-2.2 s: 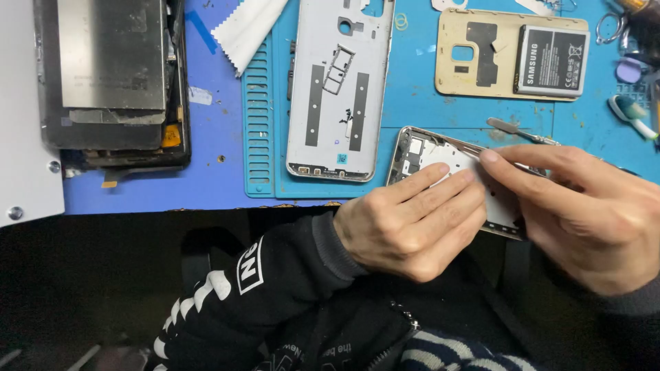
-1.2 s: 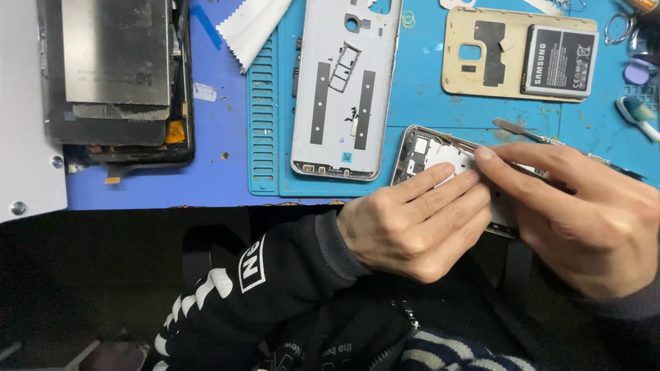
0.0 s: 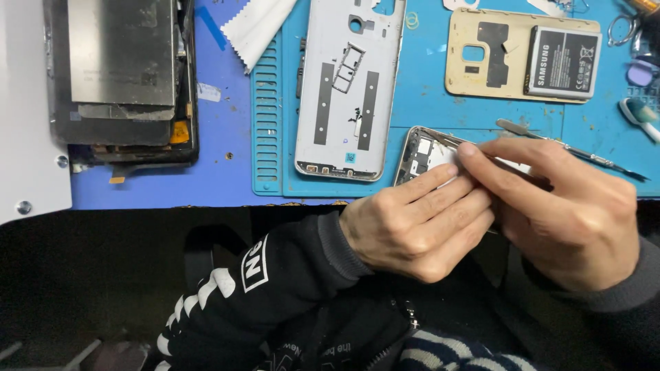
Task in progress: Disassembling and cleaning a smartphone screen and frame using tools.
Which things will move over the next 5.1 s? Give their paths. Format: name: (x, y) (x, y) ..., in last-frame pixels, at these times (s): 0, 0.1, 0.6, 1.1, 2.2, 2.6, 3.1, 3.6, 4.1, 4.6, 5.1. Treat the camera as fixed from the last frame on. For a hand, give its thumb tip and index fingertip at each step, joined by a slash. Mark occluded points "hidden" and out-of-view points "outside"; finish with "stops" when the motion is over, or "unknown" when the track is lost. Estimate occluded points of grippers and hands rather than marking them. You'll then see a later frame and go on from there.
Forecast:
scalpel with dark handle: (493, 162) (508, 166) (513, 166) (525, 165) (485, 154) (491, 160) (490, 155) (491, 156) (492, 158) (495, 159) (492, 169)
right hand: (508, 187)/(468, 144) (518, 199)/(481, 155) (518, 186)/(488, 153) (537, 188)/(503, 154) (499, 179)/(468, 143) (506, 183)/(478, 146) (500, 180)/(470, 143) (500, 180)/(472, 142) (499, 184)/(472, 145) (503, 186)/(475, 144) (511, 196)/(473, 150)

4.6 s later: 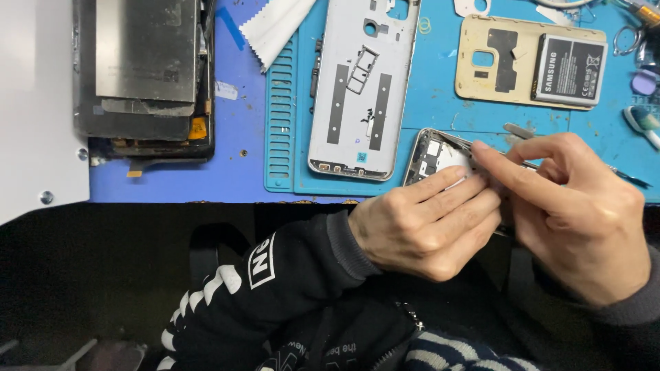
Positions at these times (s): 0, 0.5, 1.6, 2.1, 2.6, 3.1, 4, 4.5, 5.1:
scalpel with dark handle: (501, 159) (498, 169) hidden (529, 172) (527, 172) (519, 168) (511, 165) (502, 162) (491, 157)
right hand: (509, 185)/(482, 144) (517, 195)/(480, 149) (538, 183)/(516, 148) (536, 192)/(505, 159) (545, 205)/(500, 158) (538, 201)/(493, 155) (530, 195)/(487, 152) (517, 191)/(477, 149) (505, 185)/(462, 145)

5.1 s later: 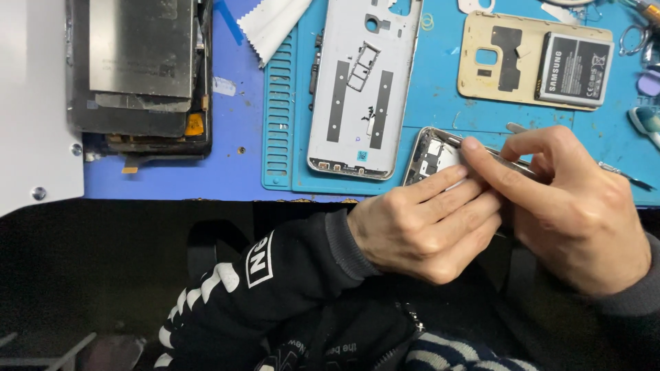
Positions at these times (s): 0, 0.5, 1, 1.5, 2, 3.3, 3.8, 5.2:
gold-edged phone frame: (482, 185) (474, 184) (476, 187) (475, 186) (474, 188) (504, 217) (501, 218) (547, 267)
scalpel with dark handle: (499, 158) (496, 151) (504, 138) (498, 140) hidden (554, 191) (571, 182) outside
double-ended metal spatula: (604, 167) (604, 167) (604, 167) (604, 167) (604, 167) (604, 167) (604, 167) outside
left hand: (468, 225)/(489, 202) (466, 231)/(483, 202) (465, 228)/(482, 206) (462, 229)/(482, 204) (463, 230)/(477, 208) (499, 235)/(527, 226) (494, 234)/(522, 228) (538, 268)/(570, 260)
right hand: (512, 186)/(470, 145) (511, 180)/(463, 138) (527, 161)/(470, 130) (512, 162)/(462, 131) (524, 144)/(469, 123) (563, 209)/(550, 170) (572, 206)/(572, 171) outside

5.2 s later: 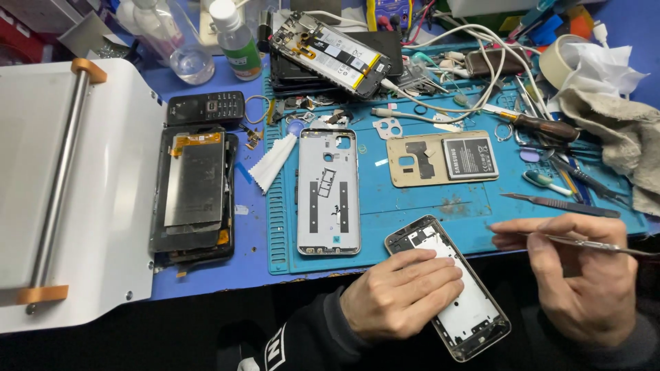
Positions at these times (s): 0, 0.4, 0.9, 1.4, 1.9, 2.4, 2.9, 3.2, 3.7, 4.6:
gold-edged phone frame: (448, 288) (438, 270) (432, 268) (426, 272) stops
double-ended metal spatula: (583, 243) (552, 234) (492, 285) (495, 280) (500, 288) (444, 205) (423, 236) (431, 239) (428, 240) (471, 208)
left hand: (444, 290)/(458, 279) (435, 279)/(449, 267) (424, 283)/(437, 267) (421, 289)/(433, 275) (419, 287)/(429, 279) (424, 289)/(431, 281) (422, 290)/(431, 279) (423, 289)/(432, 280) (426, 292)/(432, 275) (425, 288)/(435, 274)
right hand: (537, 234)/(558, 216) (499, 218)/(530, 212) (448, 250)/(438, 236) (450, 244)/(448, 241) (461, 255)/(444, 240) (433, 227)/(428, 209) (441, 227)/(428, 213) (441, 220)/(438, 214) (434, 216)/(434, 207) (473, 211)/(463, 197)

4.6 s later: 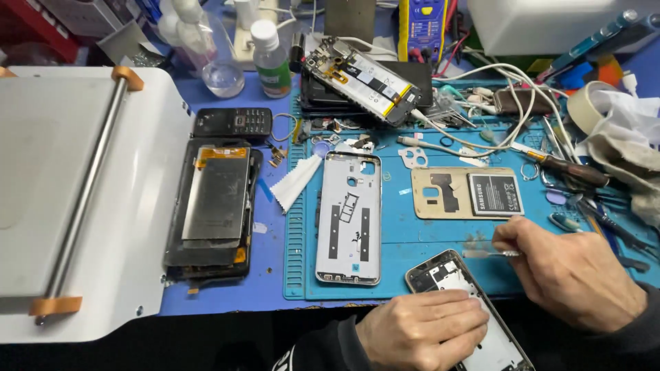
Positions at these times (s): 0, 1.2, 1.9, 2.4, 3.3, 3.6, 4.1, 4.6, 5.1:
gold-edged phone frame: (469, 322) (464, 317) (461, 310) (459, 314) (462, 329) (462, 331) (463, 327) stops
double-ended metal spatula: (510, 254) (584, 271) (547, 310) (542, 315) (496, 265) (483, 252) (473, 280) (473, 281) (481, 284)
left hand: (466, 338)/(479, 324) (462, 324)/(473, 319) (465, 328)/(468, 318) (467, 331)/(463, 325) (468, 342)/(471, 336) (467, 348)/(472, 339) (465, 344)/(472, 333) (467, 341)/(469, 331) (461, 340)/(464, 335)
right hand: (511, 256)/(501, 241) (597, 259)/(559, 264) (495, 282)/(517, 280) (484, 280)/(502, 277) (548, 261)/(544, 262) (473, 267)/(464, 250) (479, 262)/(464, 249) (473, 261)/(470, 249) (477, 266)/(475, 249)

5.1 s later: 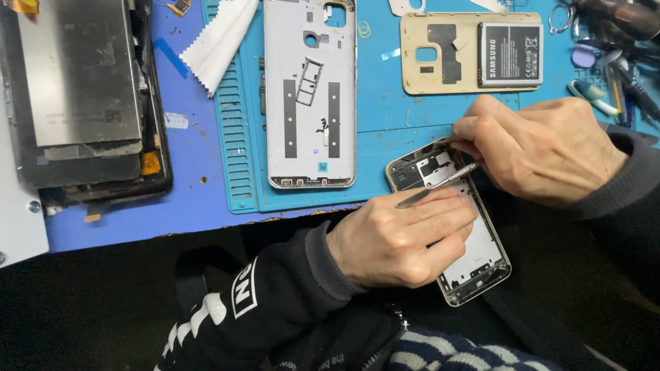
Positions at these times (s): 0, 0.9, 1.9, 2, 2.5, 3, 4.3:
double-ended metal spatula: (469, 168) (517, 144) (597, 175) (583, 173) (562, 167) (568, 164) (535, 220)
left hand: (444, 237)/(449, 232) (454, 237)/(459, 229) (454, 225)/(465, 221) (464, 226)/(462, 220) (464, 232)/(450, 233) (464, 230)/(450, 233) (452, 229)/(443, 228)
right hand: (467, 147)/(469, 126) (503, 132)/(510, 116) (523, 144)/(549, 146) (505, 148)/(531, 146) (495, 148)/(533, 148) (500, 142)/(539, 142) (467, 164)/(493, 175)

